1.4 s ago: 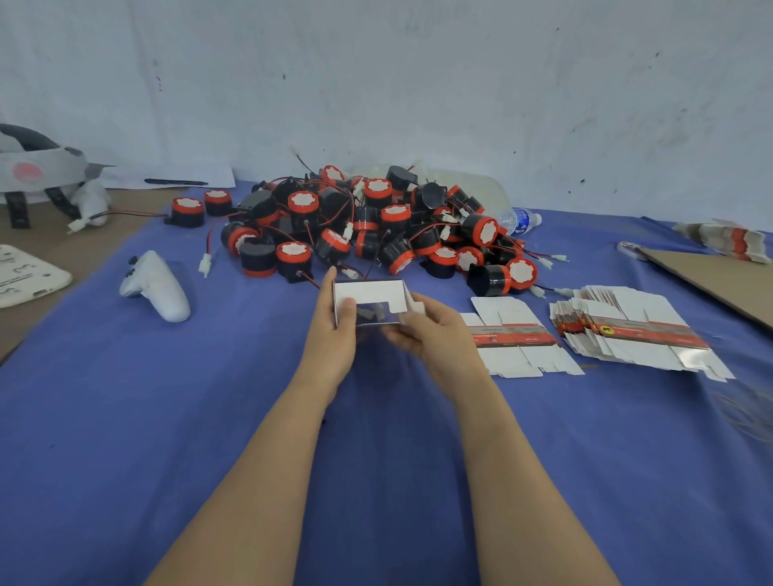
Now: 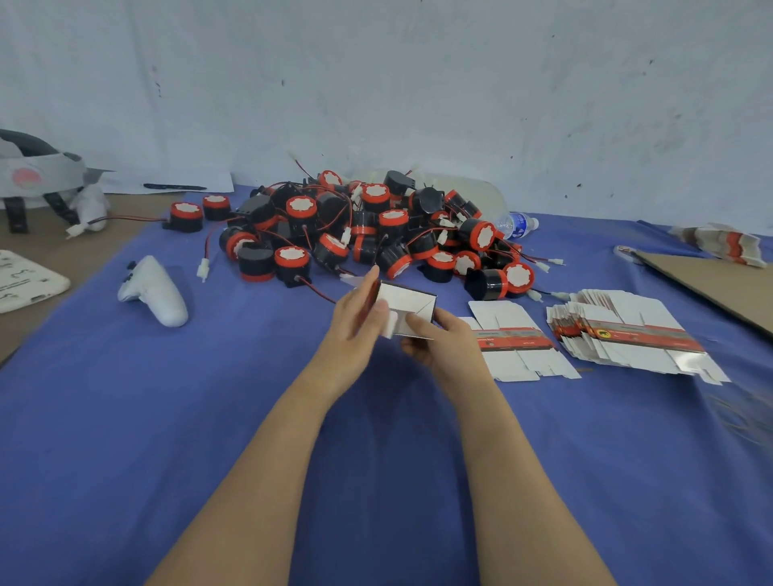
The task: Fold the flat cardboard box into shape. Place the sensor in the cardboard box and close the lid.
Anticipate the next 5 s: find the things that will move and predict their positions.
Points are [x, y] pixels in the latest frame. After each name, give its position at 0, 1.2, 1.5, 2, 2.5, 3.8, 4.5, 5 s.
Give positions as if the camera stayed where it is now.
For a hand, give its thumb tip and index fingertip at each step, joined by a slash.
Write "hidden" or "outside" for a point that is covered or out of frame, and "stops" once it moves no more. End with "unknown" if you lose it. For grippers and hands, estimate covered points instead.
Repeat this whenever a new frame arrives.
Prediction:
small red and white cardboard box: [405, 312] [377, 302] [375, 299] [373, 322] [368, 339] [273, 292] [365, 315] [375, 332]
round black and red wired sensor: [291, 263] [291, 263] [291, 263] [291, 263] [291, 263] [375, 326] [363, 301] [361, 325]
left hand: [380, 297]/[378, 268] [360, 298]/[334, 261] [353, 304]/[347, 280] [344, 282]/[356, 298] [312, 307]/[320, 286] [252, 302]/[243, 291] [334, 303]/[344, 320] [362, 318]/[343, 319]
right hand: [409, 318]/[403, 310] [383, 305]/[400, 278] [384, 291]/[407, 271] [334, 354]/[352, 268] [398, 317]/[397, 323] [458, 312]/[463, 303] [352, 304]/[369, 277] [431, 293]/[442, 286]

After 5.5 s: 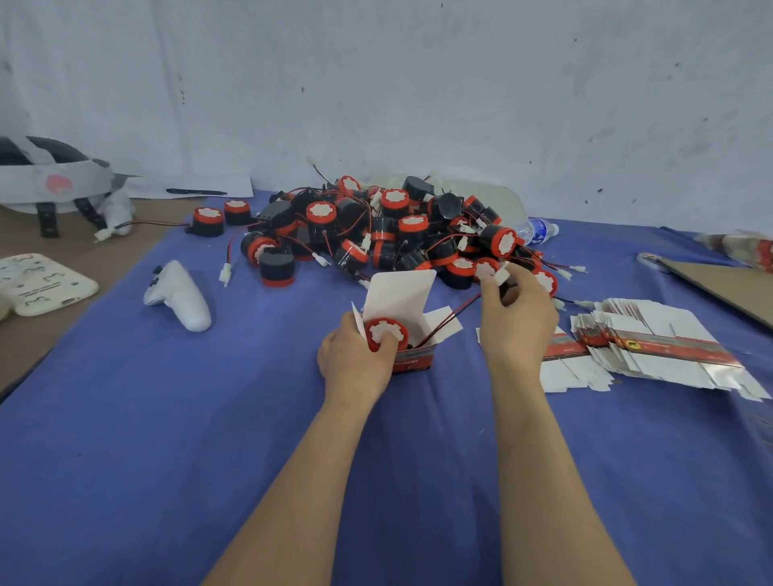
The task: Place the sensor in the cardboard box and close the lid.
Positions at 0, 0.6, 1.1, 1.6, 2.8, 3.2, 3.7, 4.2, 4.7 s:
left hand: [388, 327]/[367, 321] [388, 329]/[365, 322] [387, 329]/[365, 323] [405, 327]/[367, 327] [371, 312]/[386, 316] [402, 333]/[401, 312] [411, 337]/[399, 308] [399, 326]/[427, 317] [393, 325]/[360, 300]
right hand: [493, 269]/[502, 263] [427, 307]/[425, 290] [421, 325]/[444, 304] [418, 321]/[426, 335] [420, 325]/[406, 324] [422, 333]/[416, 307] [422, 345]/[425, 308] [429, 328]/[419, 327] [434, 331]/[429, 316]

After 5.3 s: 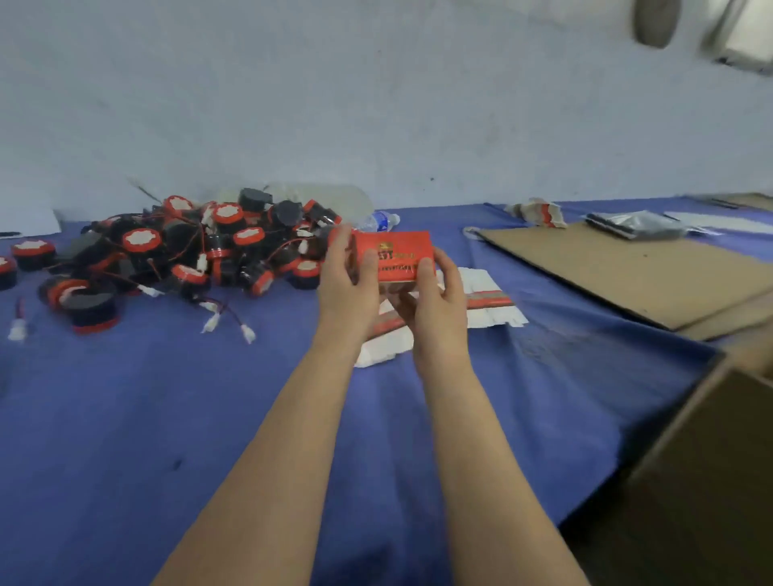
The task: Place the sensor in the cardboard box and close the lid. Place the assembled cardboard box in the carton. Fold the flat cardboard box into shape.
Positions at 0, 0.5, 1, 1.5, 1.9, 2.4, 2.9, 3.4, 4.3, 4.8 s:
small red and white cardboard box: [386, 324] [386, 324] [388, 323] [362, 324] [312, 253] [247, 313] [252, 308] [248, 316] [257, 314] [230, 321]
left hand: [368, 248]/[351, 222] outside [384, 307]/[368, 304] [326, 317]/[322, 311] [256, 247]/[303, 252] [224, 353]/[224, 316] [198, 340]/[196, 313] [241, 340]/[177, 325] [204, 328]/[191, 295] [174, 329]/[171, 295]
right hand: [424, 259]/[423, 247] outside [429, 318]/[415, 312] [346, 337]/[356, 326] [298, 256]/[320, 232] [244, 348]/[222, 321] [278, 329]/[276, 288] [269, 300]/[260, 293] [258, 314]/[242, 326] [247, 307]/[231, 351]

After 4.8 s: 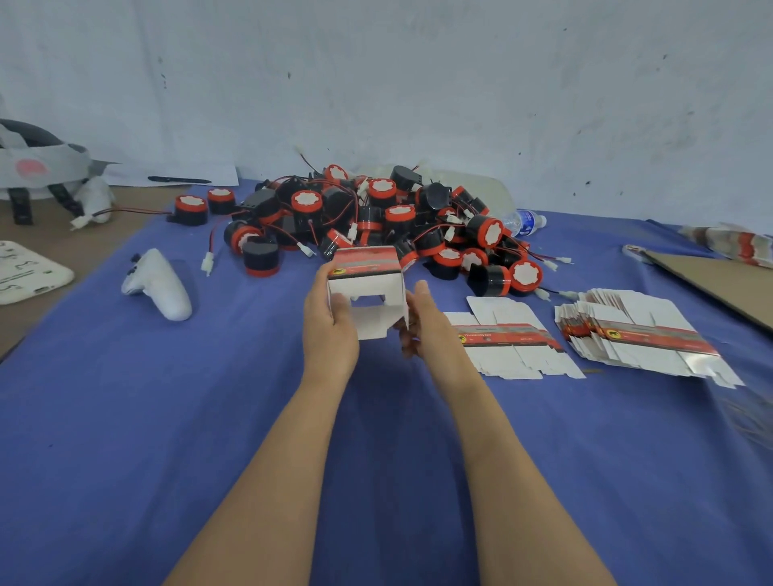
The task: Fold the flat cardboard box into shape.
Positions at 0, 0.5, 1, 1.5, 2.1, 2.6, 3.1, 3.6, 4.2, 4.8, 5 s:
small red and white cardboard box: [367, 294] [405, 295] [394, 304] [409, 302] [396, 272] [412, 274] [396, 282] [406, 277] [405, 281] [408, 285] [421, 296]
left hand: [335, 291]/[338, 256] [388, 288]/[375, 252] [372, 296]/[361, 264] [381, 309]/[404, 304] [370, 299]/[366, 301] [406, 294]/[409, 318] [396, 274]/[380, 262] [394, 275]/[397, 268] [385, 291]/[393, 239] [390, 305]/[405, 289] [386, 296]/[388, 281]
right hand: [408, 284]/[380, 325] [414, 298]/[414, 313] [400, 308]/[403, 320] [414, 306]/[419, 332] [414, 280]/[430, 281] [422, 271]/[439, 296] [402, 273]/[427, 292] [417, 266]/[398, 269] [417, 266]/[397, 268] [413, 277]/[401, 285] [421, 286]/[409, 290]

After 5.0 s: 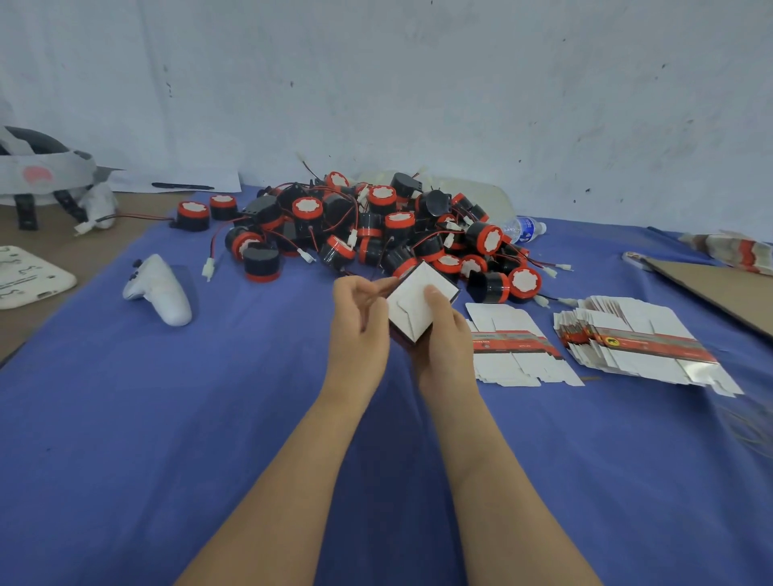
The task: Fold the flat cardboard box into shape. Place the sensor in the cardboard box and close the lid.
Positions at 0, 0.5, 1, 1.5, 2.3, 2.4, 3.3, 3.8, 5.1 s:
small red and white cardboard box: [419, 302] [400, 304] [400, 292] [373, 315] [372, 312] [348, 304] [304, 292] [349, 296] [383, 331]
round black and red wired sensor: [337, 251] [337, 251] [337, 251] [337, 251] [337, 251] [337, 251] [370, 302] [436, 258] [370, 324]
left hand: [384, 302]/[385, 288] [388, 306]/[385, 279] [401, 290]/[384, 264] [347, 310]/[353, 311] [370, 289]/[359, 289] [348, 289]/[333, 286] [283, 290]/[282, 286] [324, 293]/[339, 289] [370, 320]/[367, 307]
right hand: [419, 292]/[407, 296] [398, 309]/[405, 300] [416, 277]/[395, 270] [350, 354]/[340, 359] [407, 317]/[391, 323] [395, 300]/[389, 319] [432, 313]/[437, 314] [423, 269]/[457, 250] [427, 301]/[420, 297]

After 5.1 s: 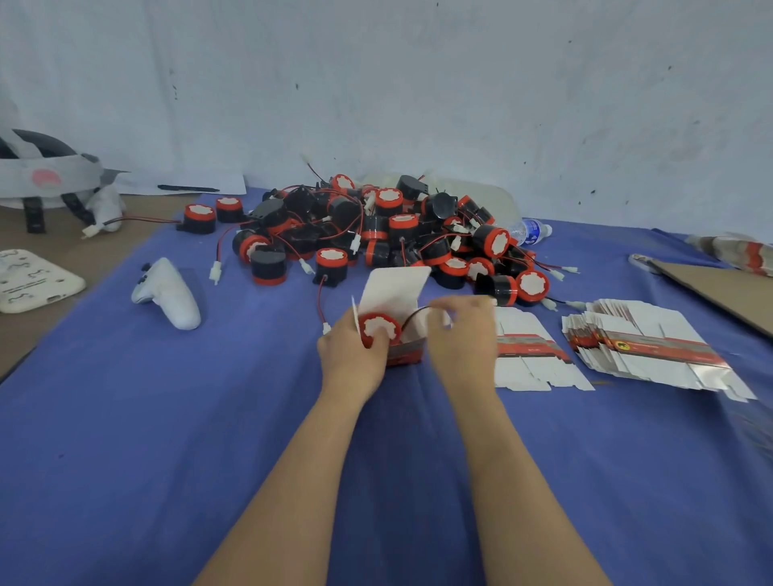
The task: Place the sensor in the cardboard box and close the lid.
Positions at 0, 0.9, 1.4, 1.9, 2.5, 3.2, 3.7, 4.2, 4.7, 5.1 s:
small red and white cardboard box: [393, 335] [396, 314] [400, 321] [400, 331] [385, 326] [404, 323] [397, 323] [405, 323] [400, 309] [407, 307]
round black and red wired sensor: [379, 329] [379, 314] [387, 318] [386, 326] [373, 323] [403, 327] [387, 319] [394, 321] [387, 311] [393, 312]
left hand: [379, 324]/[376, 311] [368, 302]/[361, 281] [371, 301]/[368, 293] [376, 312]/[372, 302] [361, 309]/[352, 299] [390, 322]/[384, 283] [373, 304]/[368, 289] [383, 307]/[377, 286] [374, 297]/[373, 283] [384, 302]/[375, 284]
right hand: [437, 305]/[429, 301] [470, 342]/[473, 369] [448, 283]/[456, 274] [425, 296]/[429, 281] [408, 309]/[401, 304] [427, 338]/[412, 332] [420, 308]/[414, 303] [428, 312]/[462, 298] [420, 308]/[412, 311] [418, 315]/[416, 323]

